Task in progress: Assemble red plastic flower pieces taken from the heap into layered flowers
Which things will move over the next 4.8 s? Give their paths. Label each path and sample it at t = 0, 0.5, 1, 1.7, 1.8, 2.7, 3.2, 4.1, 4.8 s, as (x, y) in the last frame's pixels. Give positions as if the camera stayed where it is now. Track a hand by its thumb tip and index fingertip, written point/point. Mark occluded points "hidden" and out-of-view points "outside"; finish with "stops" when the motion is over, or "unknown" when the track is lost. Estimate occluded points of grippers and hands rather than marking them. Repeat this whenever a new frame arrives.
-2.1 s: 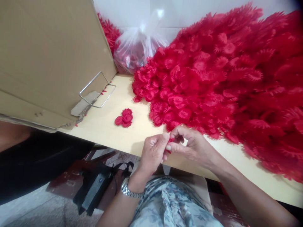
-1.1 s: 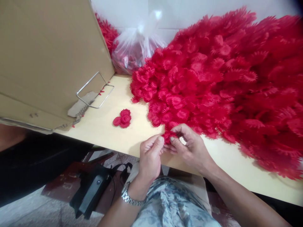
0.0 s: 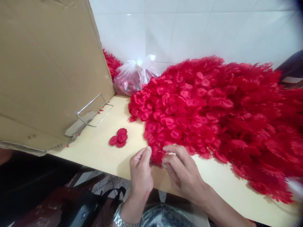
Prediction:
red plastic petal stack: (157, 156) (153, 146) (164, 154) (165, 157) (165, 158) (158, 156) (164, 160) (155, 155) (161, 163)
red plastic flower piece: hidden hidden hidden hidden hidden hidden hidden (176, 155) (174, 164)
left hand: (152, 147)/(150, 162) (150, 143)/(151, 150) (161, 152)/(167, 160) (163, 156)/(164, 157) (162, 157)/(163, 158) (153, 151)/(152, 155) (158, 157)/(160, 156) (157, 153)/(155, 147) (173, 162)/(171, 164)
right hand: (169, 161)/(163, 163) (185, 130)/(180, 130) (160, 154)/(165, 158) (165, 153)/(166, 158) (166, 153)/(167, 160) (172, 159)/(165, 159) (165, 161)/(168, 154) (175, 156)/(175, 148) (170, 156)/(167, 153)

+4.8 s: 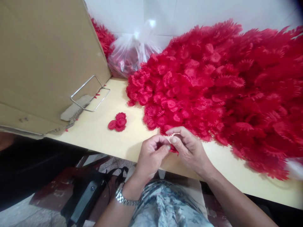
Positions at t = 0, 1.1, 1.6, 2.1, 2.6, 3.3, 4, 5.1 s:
red plastic petal stack: (160, 145) (155, 139) (156, 148) (158, 148) (154, 148) (160, 154) (157, 153) (151, 113)
red plastic flower piece: (173, 146) (174, 142) (174, 148) (174, 144) (174, 147) (178, 153) (173, 153) hidden
left hand: (172, 144)/(171, 146) (155, 135)/(152, 130) (167, 145)/(171, 146) (167, 145)/(168, 148) (165, 144)/(167, 146) (176, 153)/(177, 157) (171, 153)/(173, 159) (157, 111)/(158, 100)
right hand: (170, 138)/(166, 136) (174, 140)/(175, 145) (170, 148)/(175, 153) (172, 145)/(172, 149) (170, 148)/(174, 155) (169, 154)/(181, 162) (174, 152)/(176, 156) (189, 108)/(184, 107)

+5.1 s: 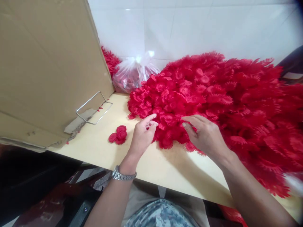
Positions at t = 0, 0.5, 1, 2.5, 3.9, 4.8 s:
red plastic petal stack: (151, 127) (156, 150) (162, 159) (163, 165) (154, 161) (149, 154)
left hand: (156, 125)/(157, 115) (159, 150)/(157, 141) (164, 157)/(164, 152) (162, 161)/(165, 167) (154, 152)/(153, 159) (150, 149)/(147, 153)
right hand: (185, 123)/(181, 122) (168, 155)/(165, 155) (169, 158)/(167, 161) (170, 166)/(167, 172) (181, 133)/(179, 119) (184, 143)/(176, 139)

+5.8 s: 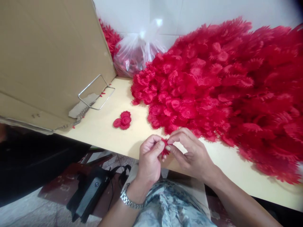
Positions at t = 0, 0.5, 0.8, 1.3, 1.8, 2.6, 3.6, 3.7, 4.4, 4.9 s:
red plastic petal stack: (165, 149) (166, 145) (166, 148) (170, 143) (164, 146) (163, 150) (156, 150) (164, 151) (161, 111) hidden
left hand: (166, 140)/(163, 145) (168, 145)/(166, 144) (164, 145)/(163, 146) (168, 146)/(166, 145) (160, 145)/(158, 143) (171, 147)/(174, 149) (166, 148)/(167, 152) (174, 154)/(175, 150) (171, 109)/(170, 111) (113, 111)/(119, 108)
right hand: (171, 145)/(169, 146) (168, 148)/(172, 150) (169, 150)/(172, 154) (168, 147)/(170, 150) (172, 151)/(176, 157) (178, 145)/(177, 153) (176, 147)/(181, 154) (176, 149)/(183, 156) (194, 103)/(191, 108) (181, 118)/(174, 113)

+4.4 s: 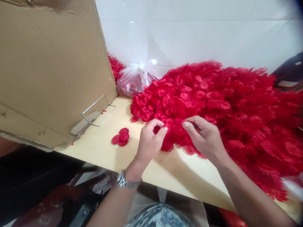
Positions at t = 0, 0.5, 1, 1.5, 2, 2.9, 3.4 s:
round red plastic petal stack: (124, 135) (124, 135) (123, 137) (130, 140) (135, 157) (166, 166) (182, 169)
left hand: (166, 129)/(165, 130) (115, 129)/(121, 127) (117, 145)/(121, 139) (114, 142)/(115, 138) (132, 156)/(132, 151) (159, 142)/(172, 162) (178, 147)/(177, 133)
right hand: (184, 124)/(183, 128) (175, 136)/(169, 132) (127, 138)/(128, 139) (135, 141)/(135, 144) (137, 154)/(140, 154) (182, 163)/(175, 159) (179, 140)/(165, 129)

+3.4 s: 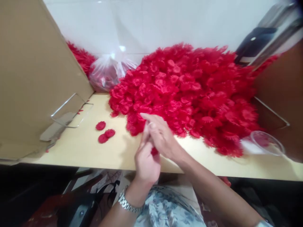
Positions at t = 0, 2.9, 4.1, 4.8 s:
round red plastic petal stack: (154, 151) hidden (145, 161) (153, 172)
left hand: (150, 132)/(150, 120) (105, 127)/(115, 108) (105, 144)/(113, 135) (102, 157)/(109, 153)
right hand: (148, 125)/(138, 117) (122, 140)/(113, 117) (156, 161)/(152, 159) (161, 168)/(161, 171)

